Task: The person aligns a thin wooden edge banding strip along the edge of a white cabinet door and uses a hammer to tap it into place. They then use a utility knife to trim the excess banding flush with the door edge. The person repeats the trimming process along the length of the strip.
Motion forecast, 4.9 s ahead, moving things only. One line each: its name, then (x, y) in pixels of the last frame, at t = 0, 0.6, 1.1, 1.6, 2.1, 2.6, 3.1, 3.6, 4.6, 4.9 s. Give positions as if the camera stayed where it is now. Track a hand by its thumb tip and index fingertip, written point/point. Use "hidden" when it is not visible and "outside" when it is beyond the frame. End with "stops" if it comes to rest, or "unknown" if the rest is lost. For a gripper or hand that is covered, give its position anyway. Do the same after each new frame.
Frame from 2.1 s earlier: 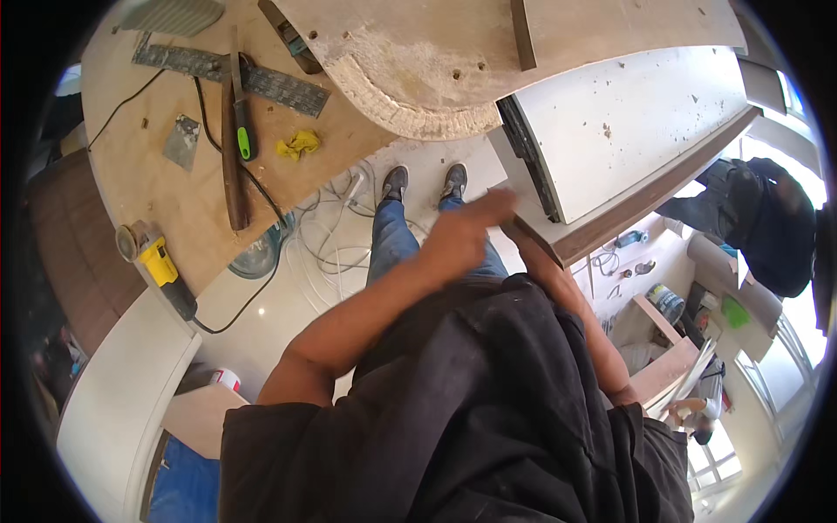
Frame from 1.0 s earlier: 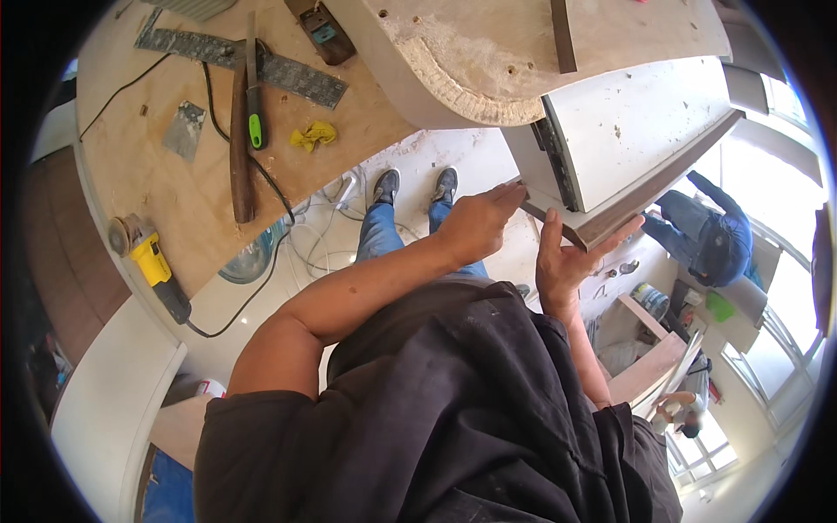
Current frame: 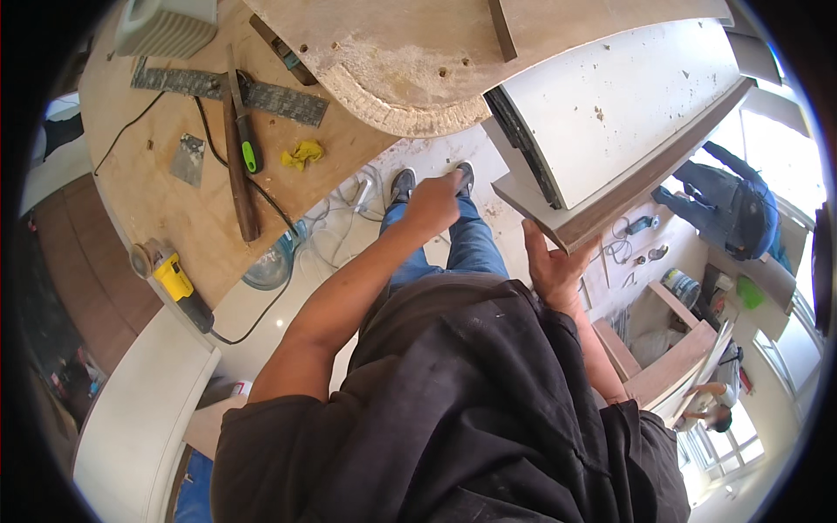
red-handled scissors: hidden outside outside outside outside (559, 344) (543, 288) (528, 198) stops
left hand: (450, 200)/(457, 182) (243, 138)/(228, 121) (254, 126)/(246, 114) outside outside (557, 357)/(547, 326) (552, 296)/(550, 277) (537, 211)/(537, 187) (528, 210)/(535, 192) (528, 206)/(535, 194)
right hand: (527, 226)/(590, 195) (522, 187)/(496, 180) (521, 191)/(495, 183) (501, 193)/(490, 190) (560, 202)/(545, 194) (566, 316)/(535, 288) (589, 278)/(566, 268) (600, 181)/(587, 149) (602, 192)/(593, 156) (601, 193)/(594, 157)

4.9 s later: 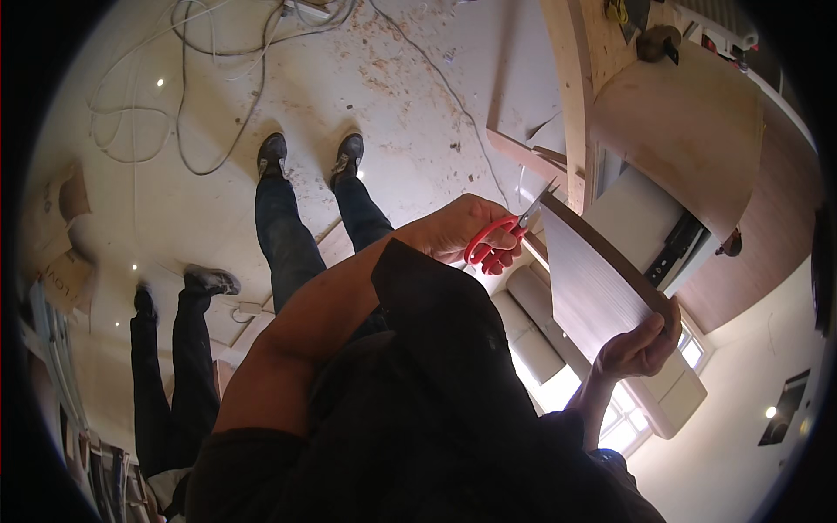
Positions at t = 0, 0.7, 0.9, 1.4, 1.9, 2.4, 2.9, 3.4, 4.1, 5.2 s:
red-handled scissors: (507, 233) (506, 230) (507, 227) (498, 232) (488, 235) (316, 195) outside (622, 3) (643, 31) (643, 31)
wooden-handled claw hammer: outside outside outside outside outside outside outside outside outside (535, 117)
left hand: (516, 243)/(521, 243) (511, 244)/(514, 243) (511, 241)/(518, 230) (509, 246)/(520, 224) (496, 248)/(503, 225) (328, 180)/(314, 172) outside (621, 37)/(618, 26) outside (525, 70)/(507, 78)
right hand: (660, 317)/(671, 299) (587, 346)/(611, 326) (525, 235)/(494, 228) (498, 205)/(473, 209) (491, 211)/(464, 212) (527, 203)/(512, 180) (529, 200)/(522, 177) (519, 215)/(515, 196) (536, 234)/(531, 204) (524, 236)/(514, 203)

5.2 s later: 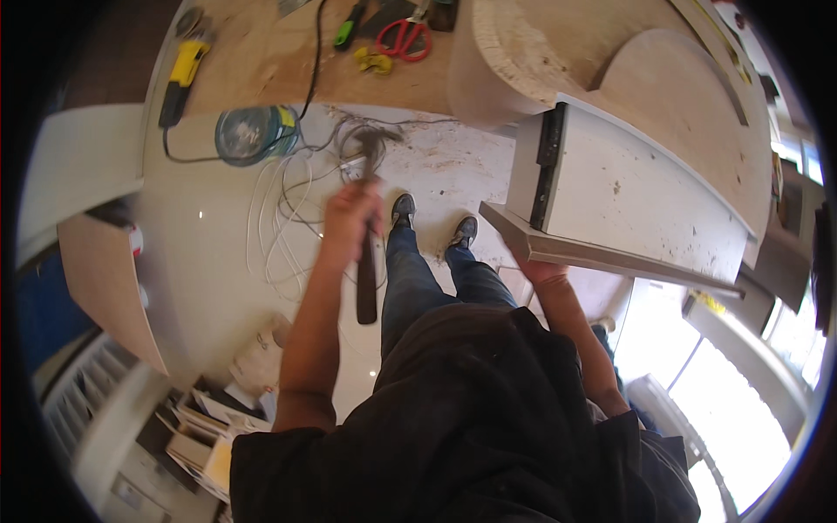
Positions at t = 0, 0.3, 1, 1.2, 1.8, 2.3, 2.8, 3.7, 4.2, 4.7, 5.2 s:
wooden-handled claw hammer: (366, 222) (429, 249) (433, 283) (433, 290) (443, 312) (478, 362) (366, 272) (306, 64) stops
file with green-black handle: (353, 18) (353, 18) (353, 18) (353, 18) (353, 18) (353, 18) (353, 18) outside (327, 9) (571, 224) (561, 291)
left hand: (373, 186)/(381, 189) (440, 228)/(448, 240) (447, 225)/(450, 240) (445, 226)/(449, 241) (442, 234)/(445, 252) (448, 254)/(457, 265) (356, 203)/(355, 188) (384, 24)/(363, 16) (335, 28)/(336, 16) (453, 242)/(509, 187) (488, 271)/(528, 248)
right hand: (551, 219)/(525, 202) (593, 197)/(574, 184) (591, 195)/(574, 184) (589, 201)/(574, 185) (585, 204)/(570, 182) (585, 200)/(570, 180) (539, 217)/(509, 213) (567, 249)/(535, 215) (511, 271)/(552, 247) (504, 249)/(561, 244) (499, 195)/(592, 263)

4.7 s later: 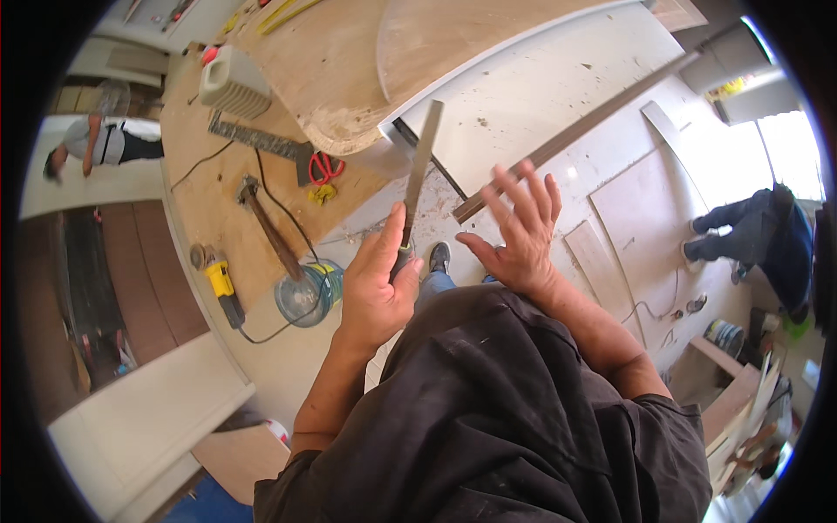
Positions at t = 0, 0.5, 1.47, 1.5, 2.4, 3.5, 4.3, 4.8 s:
file with green-black handle: (415, 194) (450, 236) (444, 236) (446, 235) (452, 223) (462, 215) (451, 234) (453, 226)
left hand: (416, 258)/(399, 205) (421, 257)/(447, 221) (406, 258)/(432, 228) (407, 257)/(434, 227) (418, 248)/(444, 215) (425, 243)/(453, 212) (409, 263)/(437, 228) (407, 254)/(433, 218)
right hand: (465, 232)/(483, 193) (446, 202)/(540, 176) (458, 195)/(533, 182) (458, 194)/(532, 181) (454, 191)/(529, 177) stops

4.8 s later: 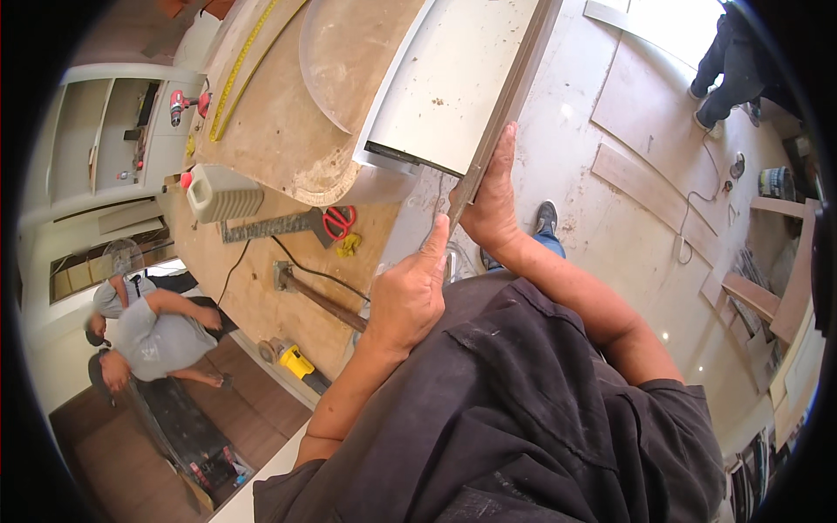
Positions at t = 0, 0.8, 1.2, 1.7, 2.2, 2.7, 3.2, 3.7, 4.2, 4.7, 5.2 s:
file with green-black handle: (454, 209) (460, 191) (454, 176) (454, 202) (464, 195) (471, 174) (465, 195) (478, 170) (477, 178) stops
left hand: (439, 258)/(444, 213) (448, 244)/(451, 199) (445, 232)/(448, 186) (444, 252)/(447, 206) (450, 242)/(454, 196) (458, 228)/(463, 183) (449, 241)/(456, 199) (461, 224)/(468, 181) (461, 231)/(467, 188) stops

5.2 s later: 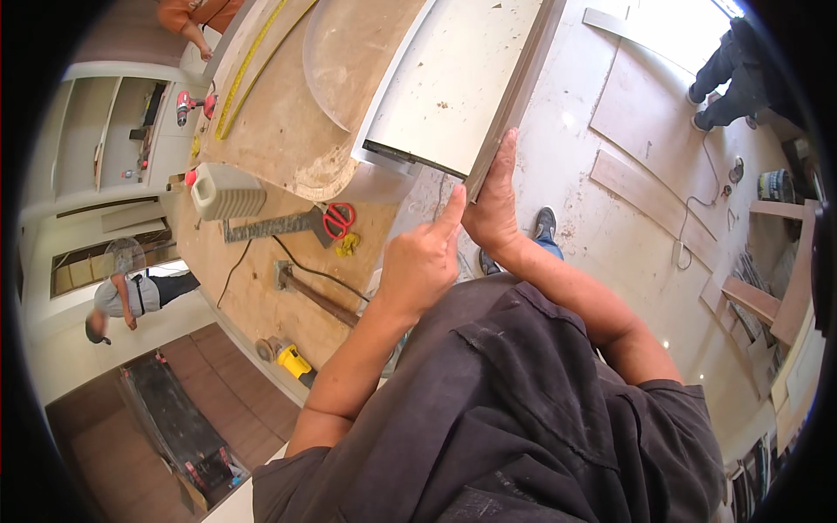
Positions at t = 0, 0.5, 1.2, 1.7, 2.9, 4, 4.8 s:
file with green-black handle: (471, 179) (470, 186) (475, 176) (475, 172) (464, 180) (465, 174) (474, 204)
right hand: (453, 184)/(511, 135) (449, 187)/(511, 136) (453, 181)/(511, 133) (449, 185)/(509, 134) (450, 184)/(514, 134) (455, 182)/(517, 135) (472, 189)/(521, 135)

